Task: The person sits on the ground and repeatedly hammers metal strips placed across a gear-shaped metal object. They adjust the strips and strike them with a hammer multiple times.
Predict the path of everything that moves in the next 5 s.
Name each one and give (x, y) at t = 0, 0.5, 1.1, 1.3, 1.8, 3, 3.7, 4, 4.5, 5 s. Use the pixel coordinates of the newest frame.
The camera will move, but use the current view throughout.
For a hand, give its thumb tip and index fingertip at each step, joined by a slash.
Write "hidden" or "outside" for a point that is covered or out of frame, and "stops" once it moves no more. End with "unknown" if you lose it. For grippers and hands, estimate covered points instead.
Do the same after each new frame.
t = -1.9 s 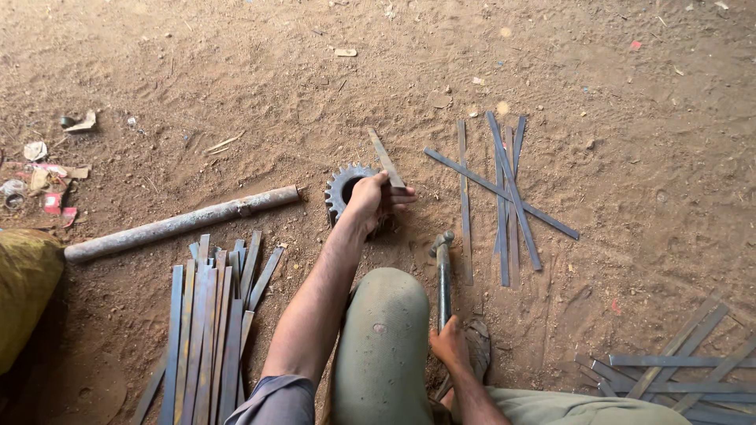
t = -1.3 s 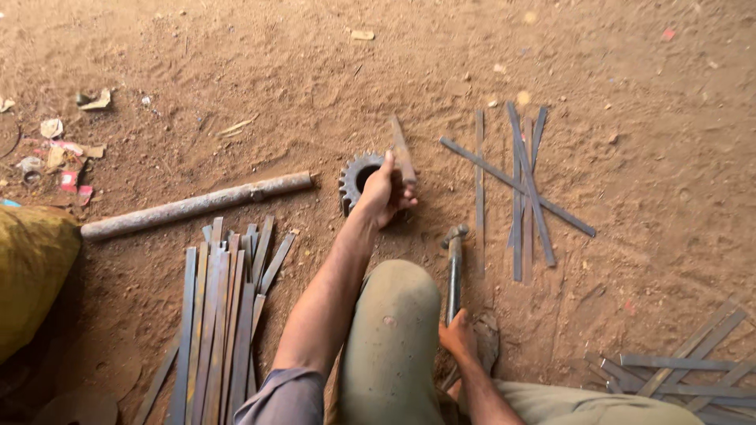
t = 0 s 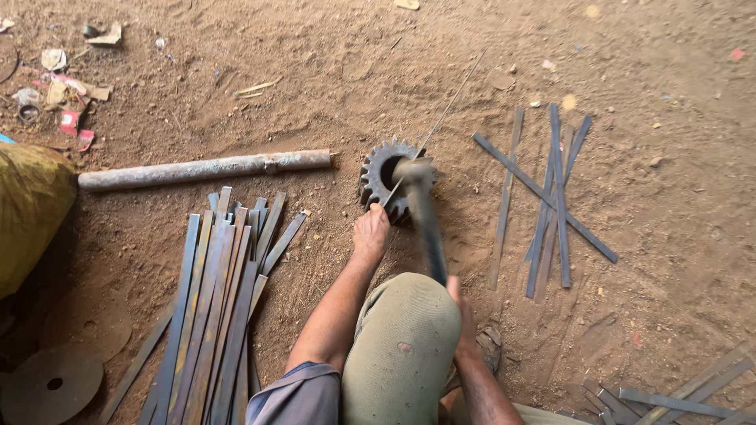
ball-peen hammer: (429, 230) (470, 289) (463, 287) (464, 285) (497, 254) (458, 204) (437, 228) (449, 267) (449, 275) (457, 280)
flat metal strip: (430, 136) (420, 149) (446, 116) (421, 127) (407, 157) (387, 197) (390, 187) (410, 168) (447, 146) (447, 145)
left hand: (378, 211)/(376, 222) (402, 202)/(406, 217) (446, 128)/(460, 143) (415, 168)/(419, 173) (386, 219)/(385, 244) (350, 299)/(352, 299) (359, 266)/(349, 279) (387, 226)/(392, 242) (444, 152)/(457, 173) (441, 143)/(452, 169)
right hand: (434, 290)/(445, 287) (455, 328)/(471, 327) (444, 325)/(460, 329) (441, 324)/(450, 329) (460, 308)/(459, 302) (440, 273)/(448, 270) (443, 285)/(452, 280) (440, 320)/(453, 318) (441, 313)/(443, 322) (443, 310)/(442, 322)

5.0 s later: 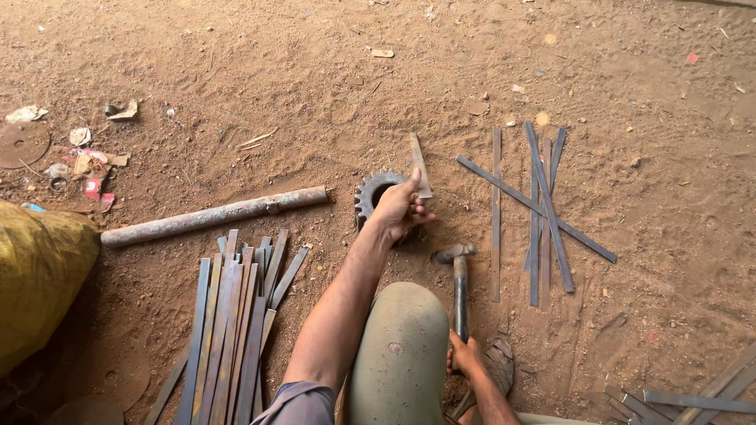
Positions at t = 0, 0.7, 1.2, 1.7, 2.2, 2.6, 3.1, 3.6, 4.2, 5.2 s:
ball-peen hammer: (459, 295) (444, 262) (402, 226) (407, 206) (420, 204) (433, 162) (405, 206) (473, 299) (468, 300) (475, 300)
flat metal strip: (421, 166) (373, 177) (381, 177) (376, 182) (369, 208) (362, 225) (349, 278) (396, 208) (423, 173) (431, 10)
left hand: (415, 165)/(429, 187) (335, 234)/(337, 253) (352, 244)/(354, 260) (351, 258)/(354, 274) (342, 293)/(350, 304) (335, 315)/(340, 326) (320, 387)/(325, 405) (384, 252)/(391, 267) (428, 188)/(437, 200) (400, 145)/(390, 145)
right hand: (450, 327)/(451, 340) (442, 322)/(450, 314) (408, 274)/(423, 264) (411, 267)/(423, 259) (415, 267)/(425, 263) (423, 248)/(428, 249) (410, 258)/(412, 260) (453, 324)/(453, 341) (443, 334)/(457, 338) (450, 326)/(461, 336)

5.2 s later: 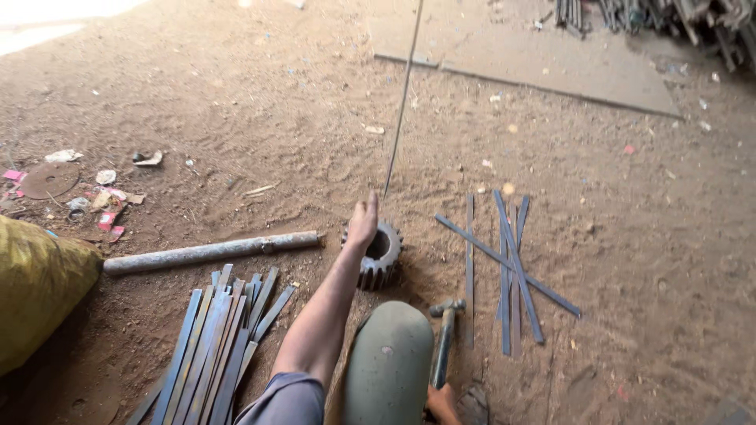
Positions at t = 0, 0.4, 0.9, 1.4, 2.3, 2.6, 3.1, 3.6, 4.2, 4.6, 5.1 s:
ball-peen hammer: (444, 345) (444, 342) (443, 336) (436, 341) (389, 264) (403, 240) (414, 277) (440, 345) (431, 342) (427, 334) (455, 287)
flat metal strip: (404, 94) (379, 190) (371, 230) (367, 242) (366, 285) (359, 295) (356, 300) (382, 233) (374, 231) (368, 257) (367, 267)
left hand: (376, 191)/(370, 195) (377, 231)/(381, 244) (365, 239)/(376, 253) (369, 276)/(377, 287) (338, 376)/(344, 391) (331, 387)/(340, 405) (326, 398)/(325, 416) (382, 249)/(393, 260) (376, 252)/(383, 258) (342, 333)/(338, 349) (340, 365)/(349, 373)
right hand: (419, 369)/(430, 383) (416, 373)/(425, 380) (417, 383)/(422, 383) (415, 391)/(446, 389) (407, 312)/(391, 324) (392, 299)/(400, 298) (408, 334)/(411, 335) (421, 371)/(423, 383) (417, 383)/(430, 385) (412, 366)/(421, 382) (408, 312)/(411, 311)

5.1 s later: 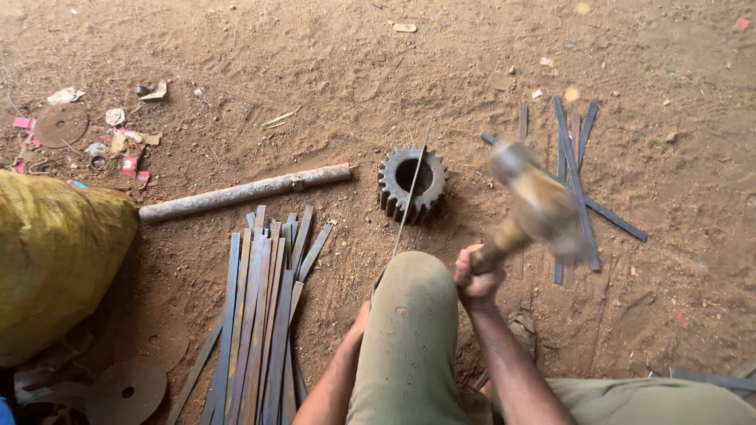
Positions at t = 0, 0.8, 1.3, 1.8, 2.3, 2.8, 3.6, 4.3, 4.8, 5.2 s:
ball-peen hammer: (517, 227) (438, 198) (490, 269) (490, 271) (478, 227) (432, 204) (466, 208) (493, 272) stops
flat metal strip: (409, 203) (403, 217) (412, 171) (421, 152) (402, 187) (394, 210) (392, 220) (427, 138) (413, 142) (475, 64)
left hand: (389, 301)/(398, 308) (389, 338)/(396, 353) (410, 214)/(420, 222) (420, 172)/(434, 175) (379, 272)/(371, 279) (386, 300)/(366, 296) (355, 325)/(364, 350) (436, 160)/(452, 173) (415, 177)/(424, 179) (466, 206)/(472, 217)
right hand: (463, 255)/(465, 253) (437, 247)/(446, 249) (470, 303)/(484, 306) (470, 310)/(478, 316) (463, 278)/(473, 284) (450, 251)/(463, 247) (459, 259)/(467, 262) (475, 303)/(485, 312) (477, 309)/(490, 311) (481, 312)/(487, 320)

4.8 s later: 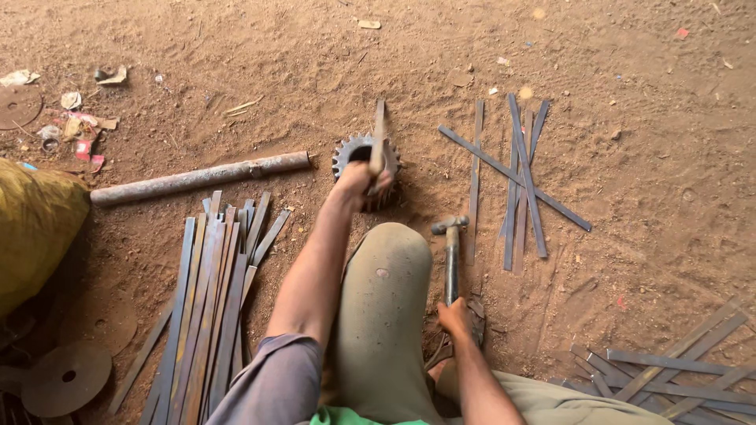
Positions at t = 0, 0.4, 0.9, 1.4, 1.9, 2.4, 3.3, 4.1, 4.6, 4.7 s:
ball-peen hammer: (451, 264) (456, 266) (459, 259) (451, 246) (433, 237) (417, 249) (414, 269) (431, 272) (434, 262) (434, 264)
flat metal strip: (379, 138) (435, 60) (514, 173) stops
flat metal strip: (226, 338) (226, 338) (226, 338) (238, 349) (234, 361) (237, 351) (285, 258) (379, 129) (370, 142) (371, 133)
left hand: (373, 169)/(382, 171) (418, 196)/(427, 208) (268, 350)/(250, 355) (242, 412)/outside (219, 417)/outside outside (278, 352)/(265, 343) (378, 146)/(396, 163) (363, 166)/(375, 178) (356, 176)/(364, 191)
right hand: (439, 302)/(453, 304) (442, 305)/(450, 313) (447, 294)/(459, 299) (438, 251)/(448, 239) (437, 245)/(436, 229) (431, 255)/(432, 240) (421, 301)/(430, 289) (420, 291)/(428, 298) (425, 299)/(439, 304) (425, 300)/(440, 304)

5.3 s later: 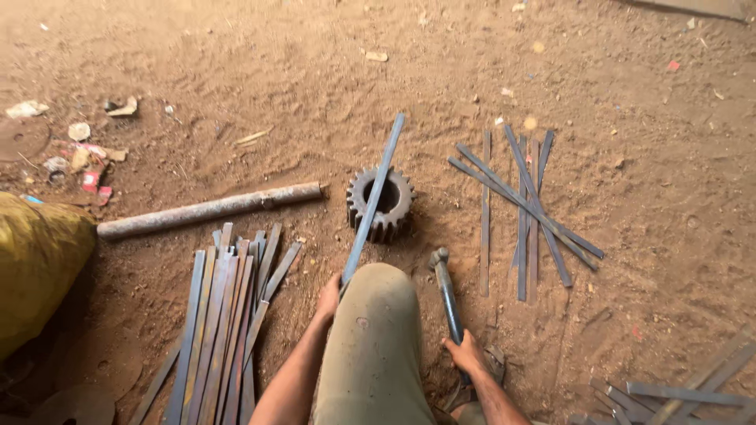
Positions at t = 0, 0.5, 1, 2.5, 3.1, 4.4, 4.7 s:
ball-peen hammer: (448, 297) (455, 297) (449, 296) (480, 244) (494, 200) (432, 249) (468, 219)
flat metal strip: (372, 201) (393, 5) (379, 182) (396, 185) (394, 192) (386, 177) (389, 198)
left hand: (350, 279)/(345, 274) (347, 125)/(351, 119) (366, 251)/(355, 248) (358, 259)/(356, 262) (371, 279)/(356, 280) (377, 233)/(380, 237) (361, 262)/(357, 262)
right hand: (439, 335)/(459, 329) (442, 334)/(466, 326) (439, 331)/(455, 328) (420, 257)/(429, 250) (438, 232)/(443, 230) (423, 294)/(434, 298) (441, 271)/(444, 274)

